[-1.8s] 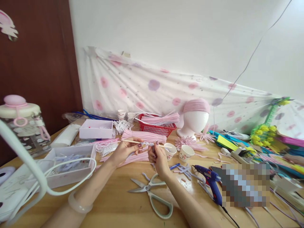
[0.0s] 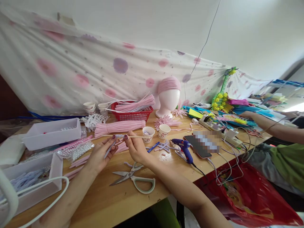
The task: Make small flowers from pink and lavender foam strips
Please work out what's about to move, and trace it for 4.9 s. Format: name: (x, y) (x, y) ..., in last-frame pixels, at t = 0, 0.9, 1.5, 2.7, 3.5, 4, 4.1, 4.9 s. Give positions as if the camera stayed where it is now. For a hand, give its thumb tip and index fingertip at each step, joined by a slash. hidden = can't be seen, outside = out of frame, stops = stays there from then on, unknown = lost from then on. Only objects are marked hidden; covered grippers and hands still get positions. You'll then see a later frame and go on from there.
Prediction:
thin wooden stick: (124, 136) (124, 136) (123, 137) (125, 134) (131, 129) (125, 136) stops
lavender strip: (119, 137) (121, 138) (121, 139) (124, 136) (128, 131) (123, 137) stops
left hand: (119, 136)/(116, 139) (122, 142)/(119, 137) (124, 144)/(126, 134) (123, 142)/(122, 141) (118, 144)/(118, 130) (122, 140)/(120, 135) (122, 139)/(118, 136) (123, 142)/(125, 138)
right hand: (126, 135)/(126, 143) (129, 132)/(127, 145) (129, 132)/(128, 146) (130, 130)/(130, 138) (135, 129)/(134, 135) (129, 133)/(128, 141) stops

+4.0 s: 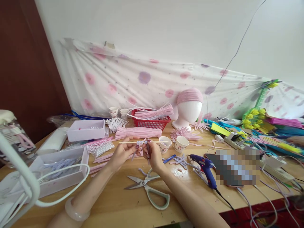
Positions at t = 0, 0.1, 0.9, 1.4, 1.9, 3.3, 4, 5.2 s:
left hand: (141, 147)/(139, 141) (141, 146)/(137, 142) (142, 149)/(143, 145) (141, 148)/(140, 150) (141, 145)/(139, 146) (140, 142)/(138, 142) (143, 148)/(142, 144) (142, 147)/(138, 144)
right hand: (147, 141)/(145, 148) (147, 141)/(145, 149) (148, 141)/(144, 151) (148, 139)/(146, 149) (147, 139)/(145, 148) (149, 137)/(150, 142) (147, 139)/(147, 145) (148, 138)/(149, 142)

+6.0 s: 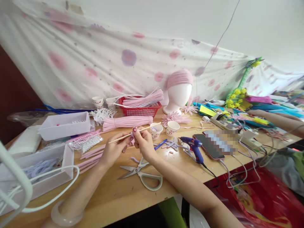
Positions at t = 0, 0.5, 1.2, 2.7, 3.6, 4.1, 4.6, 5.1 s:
thin wooden stick: (131, 134) (139, 129) (141, 127) (131, 131) stops
lavender strip: (132, 135) (138, 132) (139, 131) (147, 122) (133, 133) stops
left hand: (135, 139)/(133, 140) (139, 141)/(136, 144) (137, 139)/(134, 138) (121, 132)/(120, 126) (130, 139)/(135, 136) (127, 135)/(128, 131) (127, 133)/(126, 132) (129, 134)/(127, 133)
right hand: (134, 129)/(136, 136) (141, 124)/(138, 131) (141, 123)/(141, 131) (147, 121)/(147, 129) (132, 133)/(134, 143) (145, 118)/(138, 131) (133, 135)/(137, 137) (134, 136)/(139, 142)

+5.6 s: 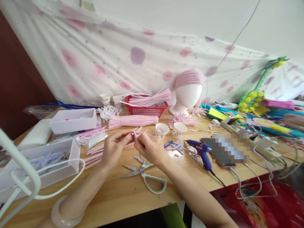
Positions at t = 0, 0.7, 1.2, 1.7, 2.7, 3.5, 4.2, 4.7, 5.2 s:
lavender strip: (135, 135) (134, 135) (136, 133) (134, 137) (128, 134) (120, 128) (134, 134) (138, 134) (139, 132)
left hand: (134, 134)/(134, 131) (135, 134)/(134, 133) (137, 136)/(135, 134) (133, 135)/(134, 131) (133, 134)/(130, 133) (124, 127)/(121, 128) (133, 132)/(128, 133) (138, 136)/(135, 137) (135, 138)/(131, 135)
right hand: (137, 138)/(141, 146) (135, 139)/(135, 143) (137, 137)/(138, 142) (135, 139)/(137, 140) (144, 125)/(149, 136) (132, 144)/(139, 151) (135, 136)/(139, 143) (142, 127)/(146, 136) (143, 125)/(148, 133)

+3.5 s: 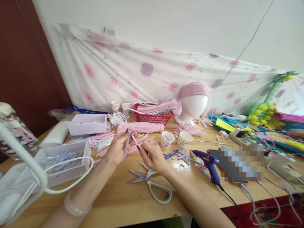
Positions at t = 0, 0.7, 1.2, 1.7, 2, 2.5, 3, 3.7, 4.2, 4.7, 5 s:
lavender strip: (130, 134) (142, 140) (146, 140) (146, 139) (146, 137) (143, 138) (143, 139) (142, 138) (142, 137) (142, 138) (143, 136)
left hand: (132, 133)/(130, 133) (142, 137)/(137, 138) (146, 142)/(143, 143) (142, 143)/(139, 141) (139, 141)/(138, 136) (139, 139)/(143, 140) (140, 140)/(143, 141) (138, 140)/(142, 142) (138, 140)/(141, 141) (139, 140)/(141, 142) (126, 130)/(130, 139)
right hand: (140, 149)/(146, 157) (142, 142)/(145, 149) (149, 134)/(153, 142) (150, 132)/(154, 140) (145, 138)/(150, 143) (144, 145)/(144, 145) (145, 143)/(144, 144) (143, 141)/(143, 143) (142, 140)/(141, 148) (142, 141)/(141, 148) (144, 139)/(143, 146)

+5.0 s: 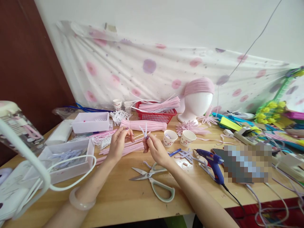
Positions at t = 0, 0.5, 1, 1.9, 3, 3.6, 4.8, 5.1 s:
left hand: (129, 128)/(132, 137) (139, 140)/(141, 143) (142, 138)/(141, 146) (140, 139)/(137, 147) (143, 139)/(139, 149) (139, 135)/(136, 144) (139, 145)/(138, 153) (139, 143)/(139, 149)
right hand: (146, 137)/(145, 144) (145, 141)/(143, 146) (145, 142)/(141, 144) (145, 144)/(143, 151) (144, 142)/(143, 151) (147, 140)/(147, 150) (146, 146)/(150, 153) (146, 146)/(150, 152)

